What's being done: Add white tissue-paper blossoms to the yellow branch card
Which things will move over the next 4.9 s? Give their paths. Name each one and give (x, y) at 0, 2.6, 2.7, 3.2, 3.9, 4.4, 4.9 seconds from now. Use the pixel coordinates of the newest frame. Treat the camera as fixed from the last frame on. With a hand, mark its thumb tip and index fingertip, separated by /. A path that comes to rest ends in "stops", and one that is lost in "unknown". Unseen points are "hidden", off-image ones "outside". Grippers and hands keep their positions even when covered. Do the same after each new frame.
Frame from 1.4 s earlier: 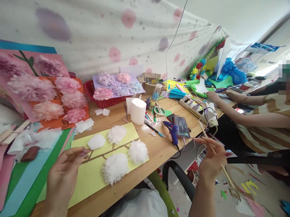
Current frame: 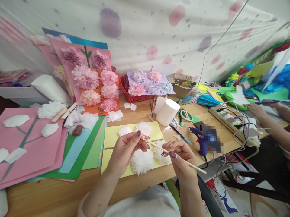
thin wooden stick: (174, 156) (170, 140) (172, 145) (180, 157) (176, 151) (166, 148) (160, 149)
left hand: (145, 133)/(148, 141) (92, 110)/(93, 111) (95, 113)/(93, 114) (102, 111)/(99, 110) (146, 136)/(143, 133) (145, 132)/(143, 126) (137, 143)/(135, 124)
right hand: (172, 151)/(171, 149) (171, 139)/(170, 127) (169, 140)/(167, 128) (170, 145)/(167, 138) (170, 143)/(167, 137) (162, 140)/(159, 134) (157, 139)/(151, 134)

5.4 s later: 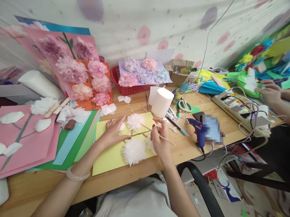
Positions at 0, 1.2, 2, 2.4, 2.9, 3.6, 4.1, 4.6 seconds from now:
thin wooden stick: (158, 134) (246, 137) (285, 156) (212, 165) (178, 159) (169, 156) (164, 154) (159, 153)
left hand: (130, 136)/(128, 116) (127, 132)/(126, 118) (124, 128)/(126, 119) stops
right hand: (154, 127)/(153, 122) (234, 129)/(223, 128) outside/(259, 145) (233, 158)/(187, 155) (180, 149)/(162, 161) (160, 148)/(158, 151) (157, 147)/(153, 147) (153, 146)/(149, 147)

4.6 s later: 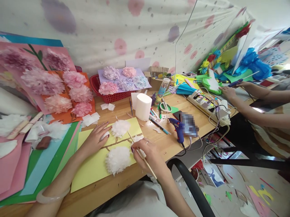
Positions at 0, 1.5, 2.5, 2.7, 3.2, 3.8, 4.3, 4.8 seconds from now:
thin wooden stick: (142, 155) (143, 160) (205, 128) (200, 139) (198, 137) (197, 136) (199, 137) (196, 136)
left hand: (108, 135)/(112, 128) (111, 136)/(112, 128) (97, 128)/(97, 127) (97, 127)/(97, 126) (97, 129)/(99, 132) (106, 134)/(103, 131) stops
right hand: (136, 150)/(133, 151) (135, 154)/(129, 148) (208, 141)/(193, 140) (217, 137)/(198, 140) (213, 137)/(196, 139) (214, 136)/(197, 139) (215, 138)/(198, 139) (210, 134)/(195, 137)

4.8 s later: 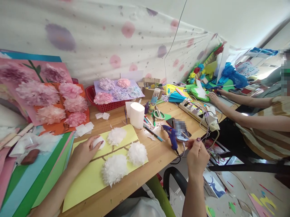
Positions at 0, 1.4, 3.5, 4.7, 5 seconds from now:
thin wooden stick: (187, 142) (139, 156) (140, 147) stops
left hand: (99, 143)/(98, 139) (69, 128)/(64, 123) unknown
right hand: (199, 139)/(187, 143) (162, 151)/(143, 159) (157, 141)/(150, 150) stops

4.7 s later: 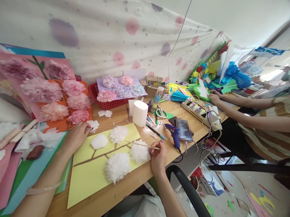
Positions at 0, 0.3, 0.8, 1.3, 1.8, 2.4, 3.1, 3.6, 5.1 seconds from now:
left hand: (89, 128)/(90, 128) (88, 128)/(88, 129) (88, 128)/(87, 129) (87, 128)/(87, 130) (87, 128)/(87, 129) (90, 128)/(89, 129) (86, 127)/(84, 128) (88, 128)/(87, 129) (88, 131)/(88, 130)

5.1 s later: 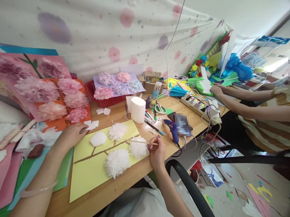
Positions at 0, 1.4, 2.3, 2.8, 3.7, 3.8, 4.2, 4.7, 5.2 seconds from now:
thin wooden stick: (141, 142) (142, 142) (142, 142) (143, 141) (143, 142) (143, 141) (143, 142) (143, 141) (142, 136)
small white tissue square: hidden (91, 128) (85, 130) (85, 129) (87, 130) (87, 130) (85, 129) (85, 130) (75, 123)
left hand: (87, 129)/(87, 128) (82, 129)/(83, 129) (83, 127)/(81, 127) (80, 127)/(80, 127) (84, 126)/(83, 127) (84, 126)/(83, 127) (84, 125)/(82, 124) (83, 124)/(80, 127) (80, 121)/(76, 123)

